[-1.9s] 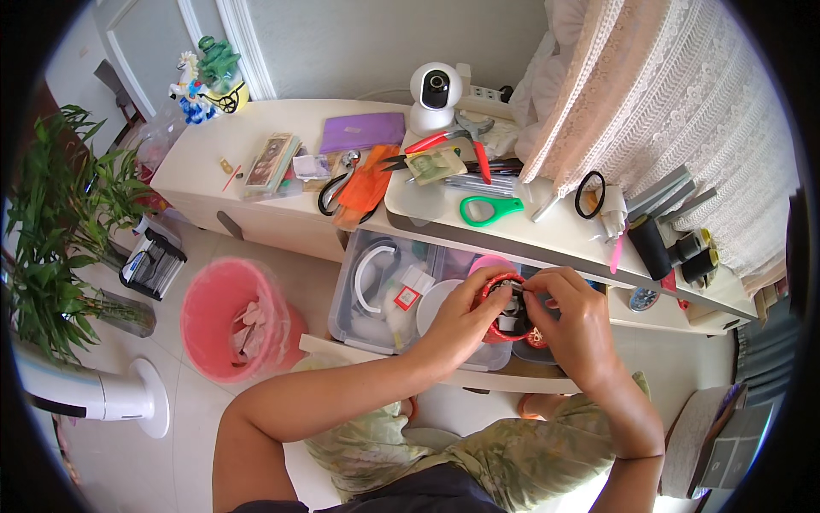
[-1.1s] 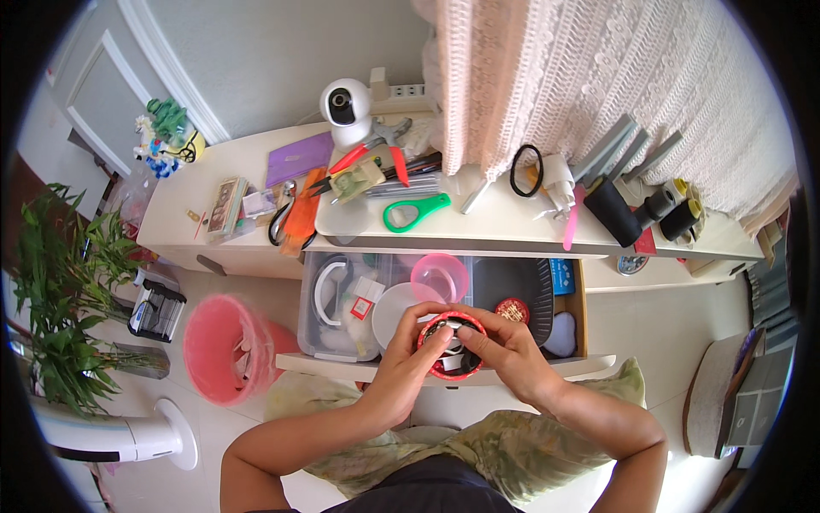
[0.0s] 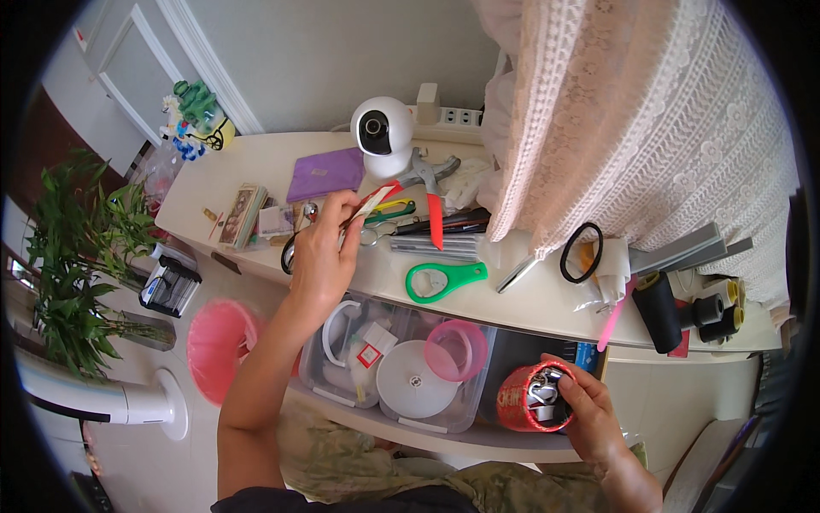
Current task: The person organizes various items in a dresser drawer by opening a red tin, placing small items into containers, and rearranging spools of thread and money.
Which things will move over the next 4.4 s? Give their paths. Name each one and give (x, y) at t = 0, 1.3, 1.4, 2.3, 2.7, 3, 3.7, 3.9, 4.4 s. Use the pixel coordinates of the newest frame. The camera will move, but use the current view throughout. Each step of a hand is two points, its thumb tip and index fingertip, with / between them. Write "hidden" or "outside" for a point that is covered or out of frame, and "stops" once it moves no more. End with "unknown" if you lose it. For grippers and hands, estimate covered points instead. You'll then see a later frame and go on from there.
round red tin: (534, 398) (485, 436) (486, 438) (472, 421) (478, 413) (478, 410) (478, 402) (480, 404) (482, 407)
small white plastic clip: hidden hidden hidden hidden hidden (651, 299) (498, 418) (482, 415) (484, 422)
folded green banknotes: (368, 205) (380, 220) stops
left hand: (356, 217)/(353, 200) (483, 424)/(498, 394) (483, 425)/(498, 397) (457, 402)/(481, 380) (459, 396)/(487, 376) (468, 409)/(487, 375) (449, 384)/(477, 365) (452, 397)/(479, 367) (479, 412)/(487, 370)
right hand: (560, 379)/(544, 358) (499, 426)/(496, 405) (502, 428)/(504, 407) (614, 294)/(624, 288) (639, 309)/(645, 301) (649, 321)/(656, 314) (520, 433)/(531, 421) (502, 436)/(512, 424) (505, 428)/(503, 412)

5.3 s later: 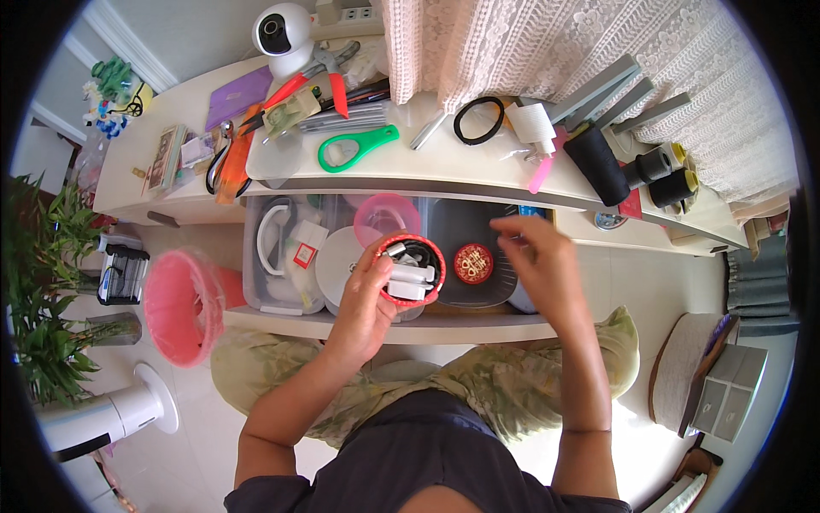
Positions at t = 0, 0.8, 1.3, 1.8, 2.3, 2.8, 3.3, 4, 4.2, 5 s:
round red tin: (409, 271) (425, 271) (418, 294) (416, 302) (418, 312) (437, 310) (467, 322) (536, 240) (532, 232) (532, 223)
red tin lid with gold pattern: (473, 263) (508, 246) (444, 290) (454, 295) (457, 308) (449, 309) (468, 317) (543, 222) (539, 215) (537, 214)
small white plastic clip: (409, 281) (425, 277) hidden hidden hidden hidden hidden hidden hidden hidden
left hand: (387, 259)/(405, 235) (439, 319)/(420, 237) (445, 337)/(427, 248) (447, 344)/(434, 255) (462, 347)/(443, 269) (444, 328)/(445, 267) (465, 313)/(469, 280) (481, 313)/(476, 278) (476, 311)/(474, 279) (480, 328)/(481, 296)
right hand: (507, 239)/(503, 222) (500, 288)/(514, 215) (451, 332)/(435, 252) (452, 340)/(448, 262) (455, 350)/(456, 267) (472, 306)/(467, 271) (482, 312)/(472, 291) (550, 224)/(542, 230) (544, 214)/(536, 223) (526, 235)/(530, 205)

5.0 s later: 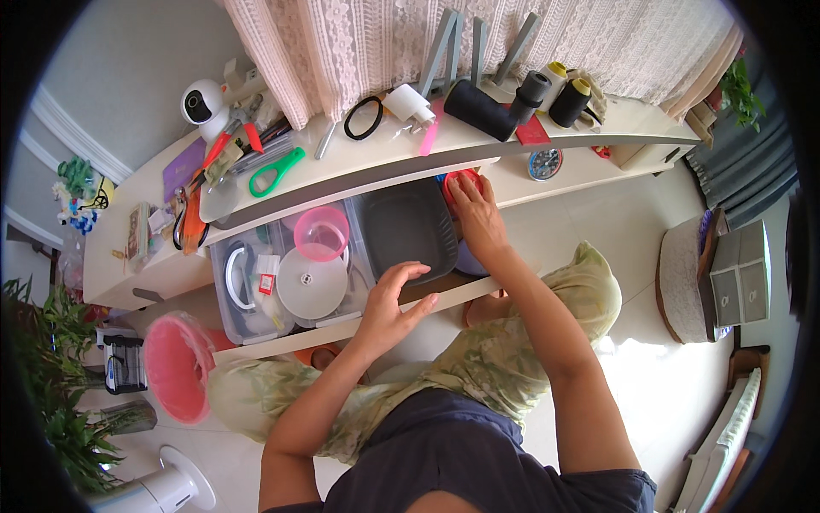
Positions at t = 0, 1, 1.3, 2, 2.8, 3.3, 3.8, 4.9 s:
large black thread spool: (480, 110) (480, 110) (480, 110) (495, 217) (470, 226) (474, 218) (478, 210) (479, 212)
left hand: (435, 298)/(427, 270) (437, 303)/(432, 278) (433, 304)/(431, 280) (431, 307)/(430, 287) stops
right hand: (459, 209)/(451, 180) (461, 191)/(454, 172) (493, 172)/(486, 162) (502, 210)/(495, 209) (469, 236)/(482, 206) (474, 241)/(486, 196) (482, 226)/(490, 192) (493, 235)/(499, 204)

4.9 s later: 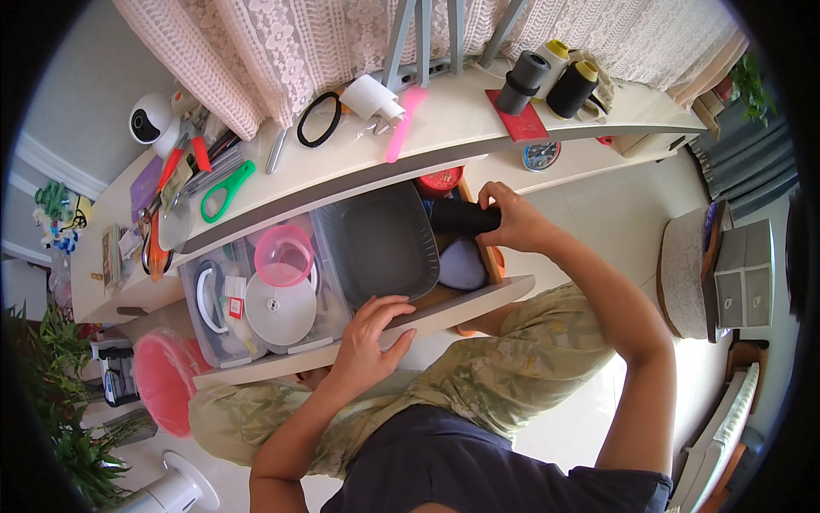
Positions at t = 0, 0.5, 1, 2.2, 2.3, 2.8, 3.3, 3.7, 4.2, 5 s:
large black thread spool: (464, 217) (457, 225) (449, 219) (449, 219) (449, 219) (460, 223) (464, 226) (463, 224) (465, 224) (508, 195)
black thread spool with yellow core: (571, 88) (571, 88) (571, 88) (460, 261) (463, 260) (454, 264) (454, 266) (455, 265) (455, 265) (465, 266)
left hand: (412, 332)/(411, 309) (412, 332)/(411, 309) (409, 330)/(409, 310) (407, 321)/(405, 312) (407, 320)/(404, 314) (415, 304)/(415, 287) (446, 269)/(448, 242) (444, 266)/(445, 244) (450, 264)/(444, 241) (463, 274)/(464, 256)
right hand: (481, 239)/(488, 205) (455, 251)/(479, 223) (538, 84)/(558, 56) (459, 268)/(461, 228) (459, 265)/(465, 227) (483, 256)/(456, 197) (483, 263)/(451, 199) (484, 259)/(459, 193) (479, 260)/(452, 193) (512, 234)/(499, 161)

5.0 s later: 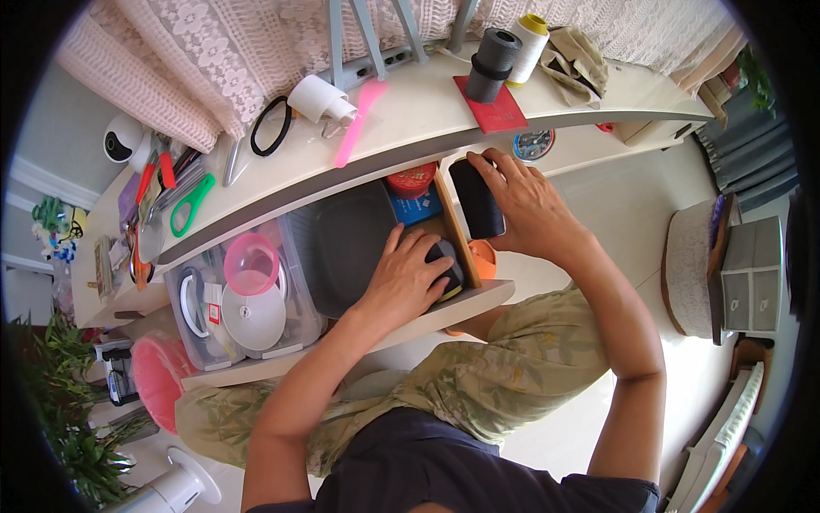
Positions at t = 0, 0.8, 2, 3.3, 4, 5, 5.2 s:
large black thread spool: (477, 198) (539, 187) (526, 201) (429, 244) (406, 246) stops
black thread spool with yellow core: (443, 269) (429, 286) stops
white thread spool with yellow core: (527, 49) hidden (444, 225) hidden (444, 229) hidden hidden
gray monocular: (491, 65) (491, 65) (491, 65) (491, 65) (491, 65) (434, 289) (399, 302)
left hand: (442, 277)/(444, 257) (529, 42)/(527, 23) (439, 260)/(454, 244) (407, 290)/(410, 276) (382, 306)/(386, 292) (335, 338)/(339, 323) (335, 325)/(335, 311)
right hand: (495, 235)/(477, 155) (532, 234)/(538, 147) (525, 242)/(531, 156) (458, 275)/(421, 198) (477, 150)/(480, 119) (442, 307)/(436, 259) (400, 323)/(391, 289)

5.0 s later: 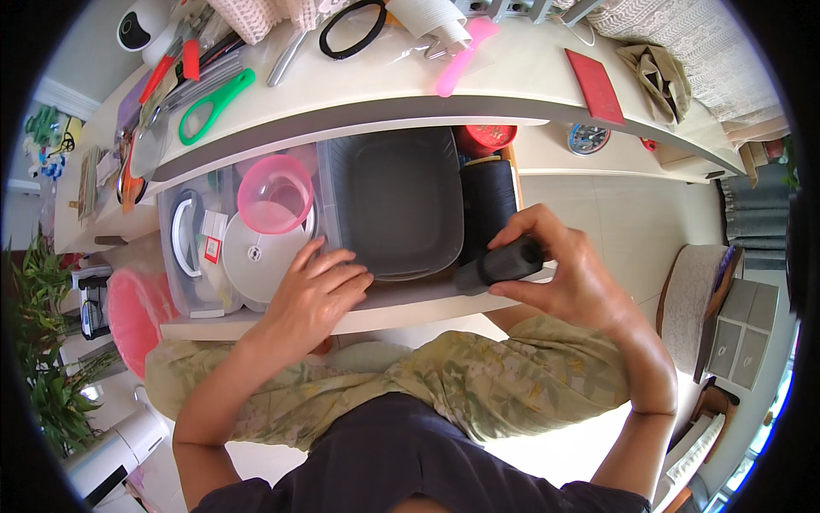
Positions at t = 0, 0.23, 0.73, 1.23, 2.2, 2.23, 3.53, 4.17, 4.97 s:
gray monocular: (500, 265) (462, 273) (398, 294) (389, 290) (377, 296) (379, 295) (364, 286) stops
left hand: (355, 298)/(364, 282) (359, 284)/(362, 268) (361, 282)/(362, 269) (360, 273)/(366, 260) (348, 329)/(376, 296) (350, 329)/(378, 297) (347, 363)/(362, 357) unknown
right hand: (502, 287)/(510, 233) (454, 298)/(458, 256) (414, 313)/(392, 274) (393, 308)/(391, 283) (479, 200)/(470, 185) (484, 198)/(475, 183) (521, 205)/(508, 197) (449, 212)/(446, 203) (297, 90)/(278, 75)

